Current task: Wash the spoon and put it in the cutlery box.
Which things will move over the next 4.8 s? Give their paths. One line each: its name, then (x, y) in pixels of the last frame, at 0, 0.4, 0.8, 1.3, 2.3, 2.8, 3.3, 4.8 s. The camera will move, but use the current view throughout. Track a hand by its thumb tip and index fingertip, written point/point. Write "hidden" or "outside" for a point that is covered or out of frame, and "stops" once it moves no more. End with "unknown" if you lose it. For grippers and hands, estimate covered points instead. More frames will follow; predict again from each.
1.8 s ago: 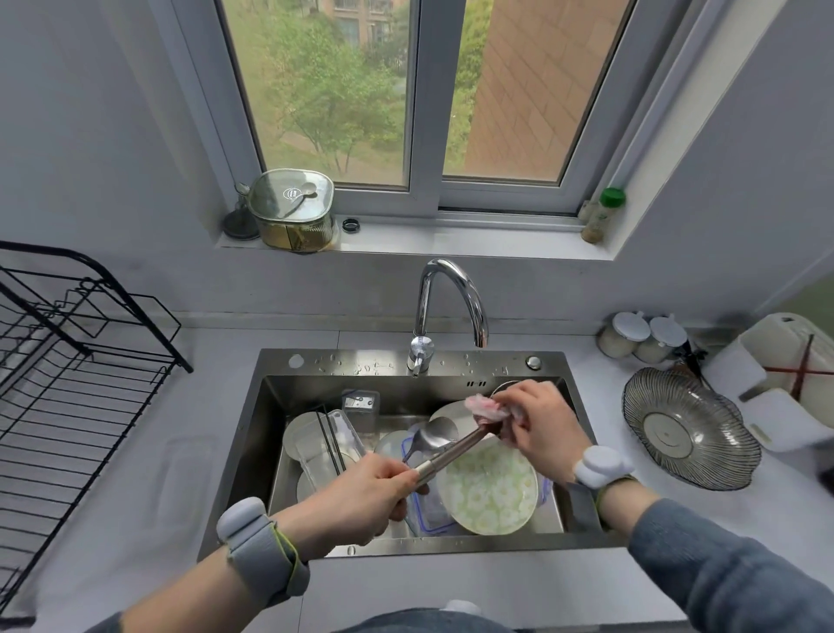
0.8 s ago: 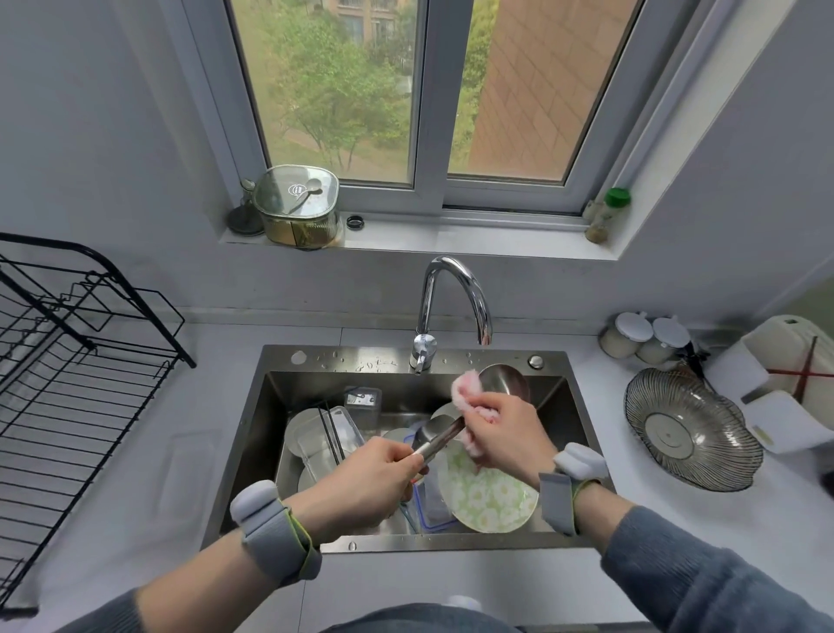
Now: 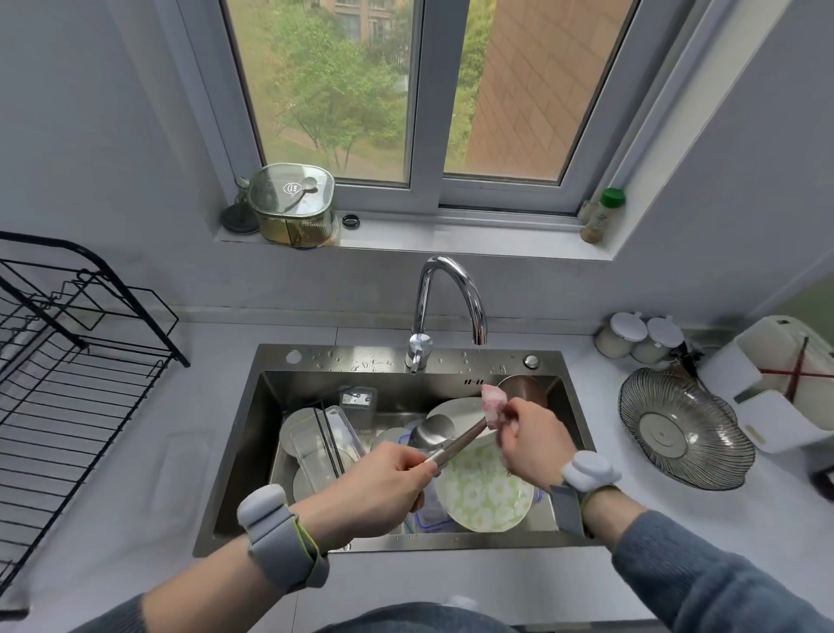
steel ladle: (478, 428) (477, 384) (432, 472) (488, 437) (474, 422) (473, 442) (484, 418) (505, 430)
pink dishcloth: (495, 406) (457, 428) (449, 472) (539, 407) (501, 393) (471, 404) (497, 390) (516, 399)
left hand: (434, 458)/(425, 495) (422, 434)/(425, 461) (428, 484)/(433, 469) (419, 467)/(437, 434) (422, 457)/(430, 430) (434, 463)/(434, 476) (433, 449)/(448, 470) (462, 462)/(460, 490)
right hand: (505, 425)/(503, 424) (445, 438)/(451, 447) (451, 443)/(450, 441) (541, 399)/(543, 411) (517, 397)/(507, 393) (492, 416)/(480, 410) (524, 402)/(508, 392) (531, 402)/(524, 399)

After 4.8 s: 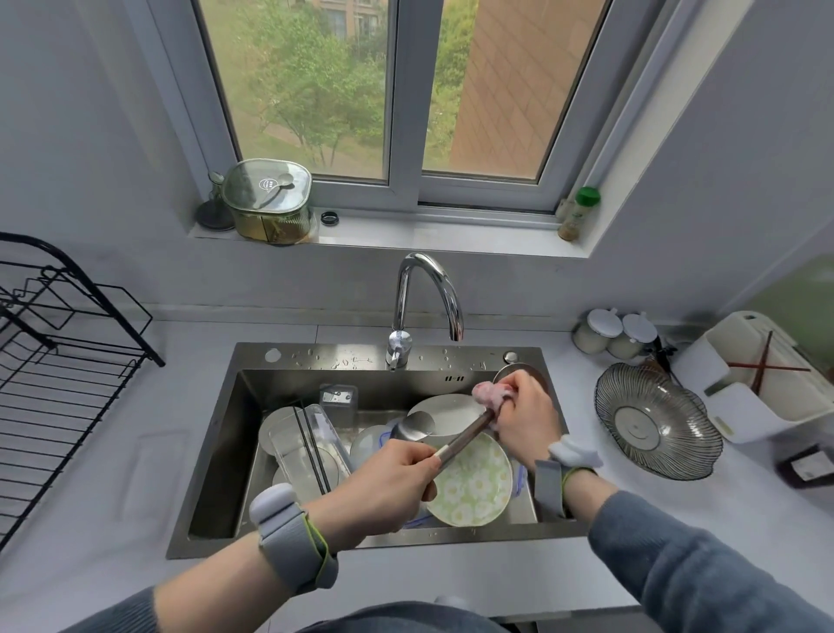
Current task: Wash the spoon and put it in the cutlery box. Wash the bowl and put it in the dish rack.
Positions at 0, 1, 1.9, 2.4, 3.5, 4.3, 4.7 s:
steel ladle: (477, 424) (503, 424) (768, 372) outside (777, 332) (769, 335) (769, 335)
pink dishcloth: (491, 394) (576, 473) (642, 511) (642, 511) (642, 511) (632, 516) (578, 521)
left hand: (434, 457)/(432, 485) (447, 457)/(460, 422) (717, 407)/(723, 420) (710, 359)/(715, 352) (682, 357)/(681, 352) (532, 491)/(515, 483) (433, 487)/(425, 497)
right hand: (506, 398)/(499, 394) (584, 446)/(580, 450) (754, 379)/(744, 376) outside (793, 328)/(790, 334) (608, 504)/(607, 489) (557, 497)/(560, 495)

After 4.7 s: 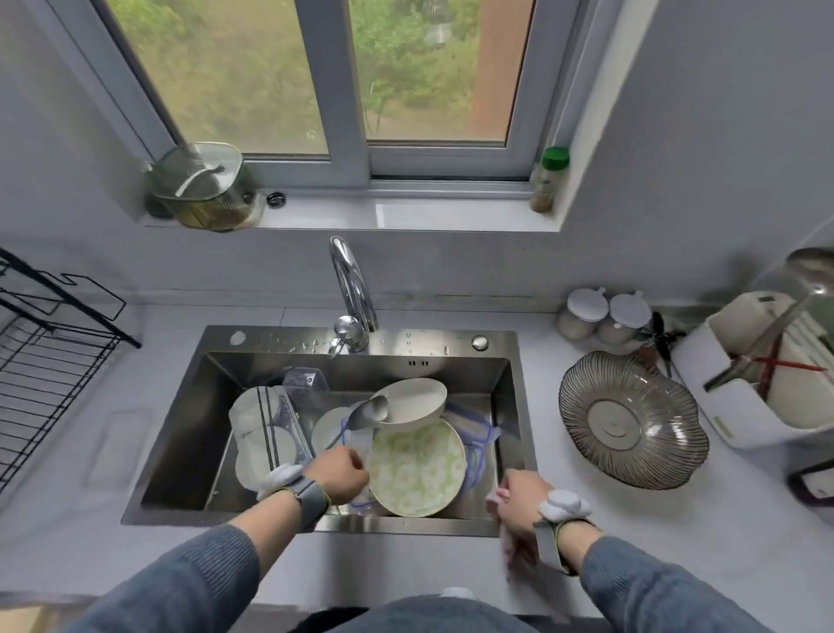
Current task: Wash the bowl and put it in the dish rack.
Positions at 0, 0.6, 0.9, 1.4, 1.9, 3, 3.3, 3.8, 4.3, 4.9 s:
pink dishcloth: (508, 525) (411, 512) (411, 507) (409, 505) (409, 506) (398, 473) (415, 428) (370, 411) (390, 398) (375, 396)
steel spatula: (344, 428) (335, 433) (338, 433) (346, 416) (342, 429) (321, 431) (327, 438) (331, 430) (334, 426) (331, 414)
left hand: (358, 478)/(352, 486) (320, 457)/(322, 440) (326, 454)/(323, 451) (341, 426)/(337, 431) (347, 448)/(338, 447) (291, 449)/(288, 464) (290, 463)/(297, 470) (308, 440)/(311, 462) (287, 434)/(296, 457) (288, 428)/(306, 444)
right hand: (492, 497)/(499, 495) (407, 500)/(416, 500) (411, 513)/(420, 507) (408, 512)/(419, 507) (406, 516)/(415, 503) (392, 472)/(402, 466) (407, 428)/(418, 418) (362, 420)/(359, 400) (406, 428)/(374, 394) (376, 414)/(380, 371)

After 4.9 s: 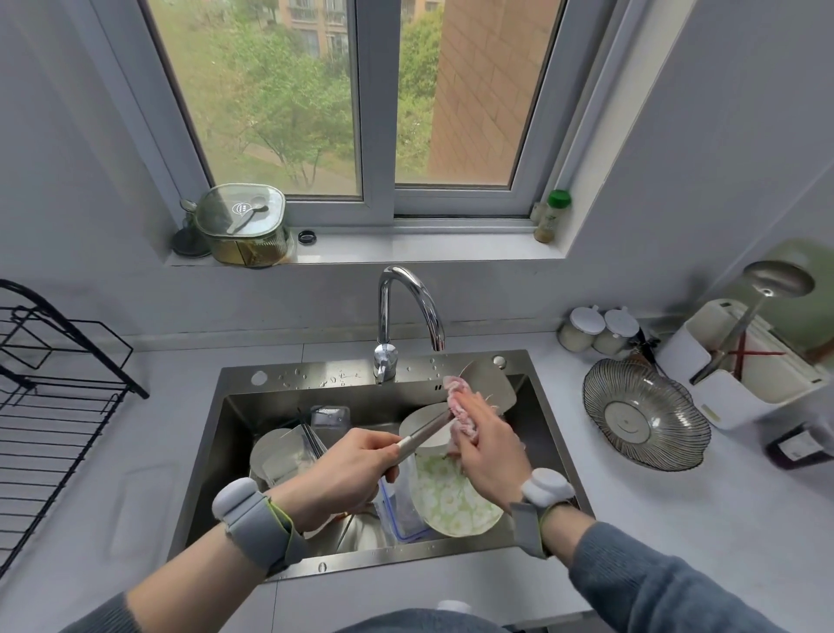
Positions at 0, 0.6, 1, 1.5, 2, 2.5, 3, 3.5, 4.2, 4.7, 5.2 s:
pink dishcloth: (460, 407) (492, 383) (458, 397) (488, 393) (487, 380) (447, 410) (460, 398) (426, 421) (509, 384) (430, 421) (509, 375)
steel spatula: (437, 424) (453, 424) (452, 430) (455, 431) (450, 421) (441, 425) (450, 421) (430, 428) (455, 408) (422, 415) (455, 402)
left hand: (396, 443)/(411, 458) (403, 442)/(410, 465) (404, 443)/(418, 461) (398, 446)/(420, 458) (396, 441)/(413, 455) (411, 437)/(424, 452) (407, 440)/(413, 456) (402, 452)/(403, 435) (394, 439)/(398, 424) (392, 433)/(395, 416) (398, 436)/(403, 416)
right hand: (459, 425)/(455, 385) (517, 383)/(504, 355) (481, 394)/(461, 367) (497, 391)/(490, 366) (515, 416)/(493, 382) (454, 420)/(437, 390) (485, 413)/(462, 393) (457, 428)/(433, 408) (519, 373)/(504, 368) (452, 416)/(421, 396) (519, 374)/(506, 367)

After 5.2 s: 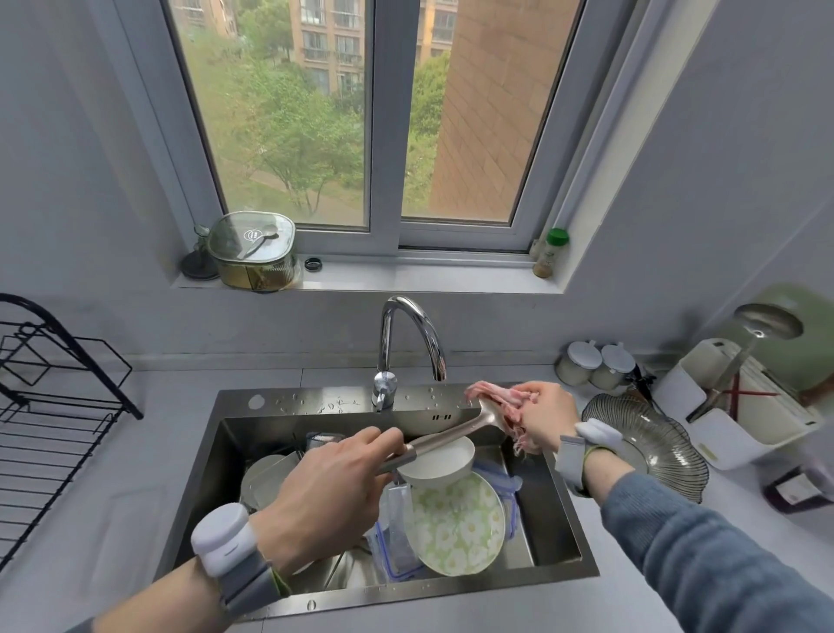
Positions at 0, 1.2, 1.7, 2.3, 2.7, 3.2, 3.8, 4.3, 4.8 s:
pink dishcloth: (508, 407) (467, 405) (496, 383) (503, 397) (439, 442) (478, 413) (461, 450) (457, 440) (540, 429)
steel spatula: (456, 433) (446, 432) (459, 443) (458, 449) (440, 458) (457, 442) (457, 466) (444, 461) (479, 446)
left hand: (399, 466)/(405, 446) (407, 459)/(409, 472) (416, 473)/(410, 484) (412, 478)/(407, 490) (409, 474)/(403, 485) (409, 471)/(405, 480) (428, 481)/(422, 488) (434, 476)/(428, 467) (418, 488)/(424, 464)
right hand: (518, 406)/(506, 399) (499, 405)/(477, 386) (513, 383)/(503, 376) (531, 400)/(510, 389) (461, 432)/(445, 433) (502, 420)/(485, 412) (475, 443)/(462, 445) (459, 439)/(450, 433) (549, 409)/(538, 407)

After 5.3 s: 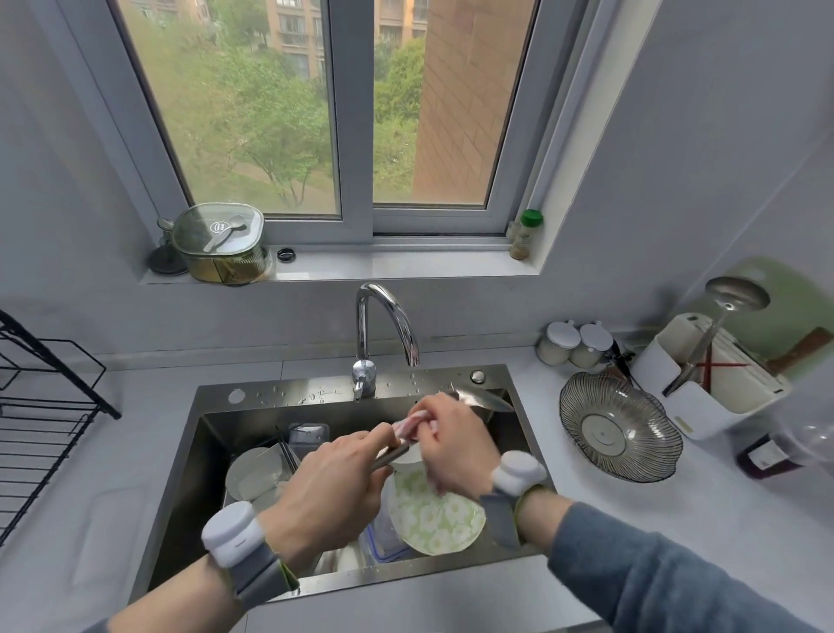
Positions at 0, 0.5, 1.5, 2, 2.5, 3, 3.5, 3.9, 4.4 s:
pink dishcloth: (413, 426) (440, 406) (489, 457) (612, 530) (685, 499) stops
steel spatula: (407, 445) (430, 426) (485, 434) (576, 398) (696, 355) (781, 303) (754, 320) (737, 332) (745, 342)
left hand: (395, 463)/(394, 443) (385, 453)/(385, 465) (456, 447)/(445, 460) (539, 430)/(524, 454) (669, 404)/(653, 421) (638, 386)/(643, 372) (630, 391)/(626, 379) (625, 397)/(629, 385) (625, 397)/(629, 383)
right hand: (421, 422)/(411, 426) (466, 407)/(453, 398) (493, 445)/(483, 441) (605, 521)/(607, 524) (675, 368)/(662, 373) (769, 311)/(775, 315) (753, 332)/(748, 332) (734, 345)/(738, 353) (722, 339)/(735, 355)

